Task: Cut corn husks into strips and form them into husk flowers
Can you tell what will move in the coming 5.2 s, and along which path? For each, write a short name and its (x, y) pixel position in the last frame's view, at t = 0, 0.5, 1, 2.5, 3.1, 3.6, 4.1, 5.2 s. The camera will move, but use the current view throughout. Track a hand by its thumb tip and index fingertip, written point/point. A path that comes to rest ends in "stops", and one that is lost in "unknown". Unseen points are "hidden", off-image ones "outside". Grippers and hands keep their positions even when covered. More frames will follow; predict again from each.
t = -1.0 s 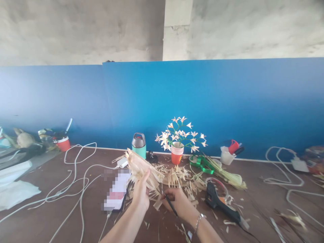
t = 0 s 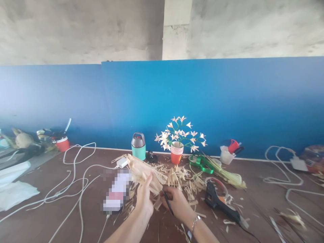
dried corn husk: (143, 172) (138, 165) (141, 164) (149, 164) (150, 165) (142, 165) (140, 166) (142, 169)
left hand: (153, 173)/(153, 174) (147, 168)/(144, 167) (150, 168)/(147, 166) (153, 169)/(152, 173) (154, 173)/(151, 172) (148, 170)/(144, 169) (150, 169)/(147, 167) (150, 171)/(146, 170)
right hand: (162, 201)/(159, 199) (162, 207)/(163, 206) (167, 205)/(166, 206) (163, 204)/(165, 206) (164, 204)/(167, 205) (165, 203)/(166, 202) (160, 198)/(162, 196) (160, 204)/(160, 201)

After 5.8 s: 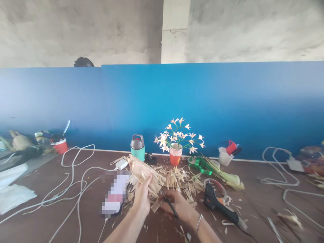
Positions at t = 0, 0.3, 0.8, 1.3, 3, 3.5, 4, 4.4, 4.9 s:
dried corn husk: (143, 173) (144, 174) (137, 170) (140, 171) (154, 163) (165, 162) (175, 161) (150, 169) (138, 166)
black-handled scissors: (167, 200) (166, 198) (166, 199) (166, 198) (171, 196) (170, 196) (172, 192) (174, 189) (170, 190)
left hand: (153, 174)/(150, 174) (153, 174)/(152, 174) (146, 170)/(143, 168) (148, 172)/(147, 170) (157, 174)/(152, 165) unknown
right hand: (158, 206)/(159, 203) (156, 203)/(158, 198) (164, 207)/(161, 209) (162, 207)/(160, 207) (162, 197)/(162, 196) (162, 200)/(163, 198) unknown

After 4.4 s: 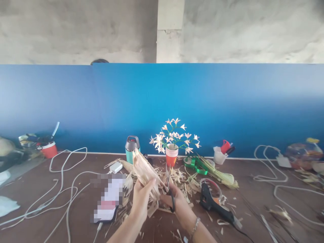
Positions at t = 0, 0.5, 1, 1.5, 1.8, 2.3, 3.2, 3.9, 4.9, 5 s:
dried corn husk: (145, 171) (132, 169) (122, 172) (135, 172) (134, 172) (133, 173) (136, 172) (139, 171) (144, 171) (144, 171)
black-handled scissors: (170, 191) (165, 193) (161, 207) (161, 200) stops
left hand: (157, 179)/(155, 176) (147, 176)/(146, 175) (139, 175)/(136, 176) (150, 181)/(149, 185) (149, 181)/(148, 184) (148, 181)/(148, 182) (149, 180)/(147, 181) (152, 181)/(151, 182) (153, 187)/(152, 184) (153, 187)/(152, 184)
right hand: (160, 194)/(161, 187) (158, 196)/(158, 198) (156, 219)/(154, 216) (152, 204)/(153, 204) (151, 205)/(153, 205) (151, 206)/(153, 207) (153, 205)/(155, 206) (154, 205)/(155, 205) (155, 207)/(158, 207) (155, 208)/(158, 208)

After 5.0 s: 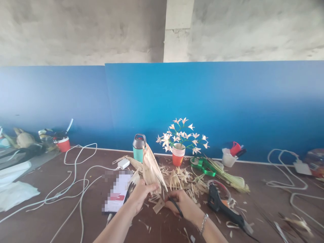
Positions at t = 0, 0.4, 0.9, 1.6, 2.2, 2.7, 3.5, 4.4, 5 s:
left hand: (161, 184)/(159, 182) (160, 185)/(158, 180) (156, 180)/(155, 179) (157, 181)/(157, 178) (157, 180)/(157, 177) (157, 179)/(156, 177) (158, 182)/(155, 180) (160, 185)/(158, 182) (162, 187)/(161, 186)

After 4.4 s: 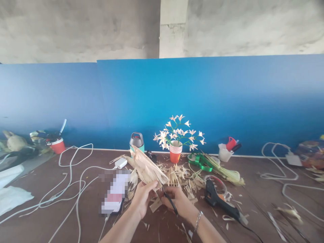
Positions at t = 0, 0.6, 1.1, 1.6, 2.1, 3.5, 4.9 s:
dried corn husk: (147, 169) (147, 170) (147, 170) (145, 170) (141, 161) (152, 164) (135, 166)
left hand: (158, 182)/(156, 179) (160, 184)/(159, 183) (160, 185)/(159, 184) (157, 181)/(155, 181) (148, 174)/(148, 172) (155, 181)/(153, 182) (150, 174)/(148, 173)

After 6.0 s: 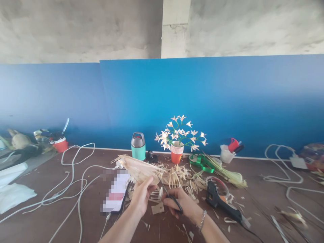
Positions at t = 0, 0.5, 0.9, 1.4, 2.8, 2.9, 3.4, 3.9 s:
dried corn husk: (138, 169) (138, 168) (140, 168) (143, 168) (150, 166) (150, 166) (153, 167) (154, 167)
left hand: (154, 177)/(150, 176) (153, 178)/(150, 175) (153, 178)/(150, 175) (154, 178)/(152, 175) (158, 181)/(156, 182) stops

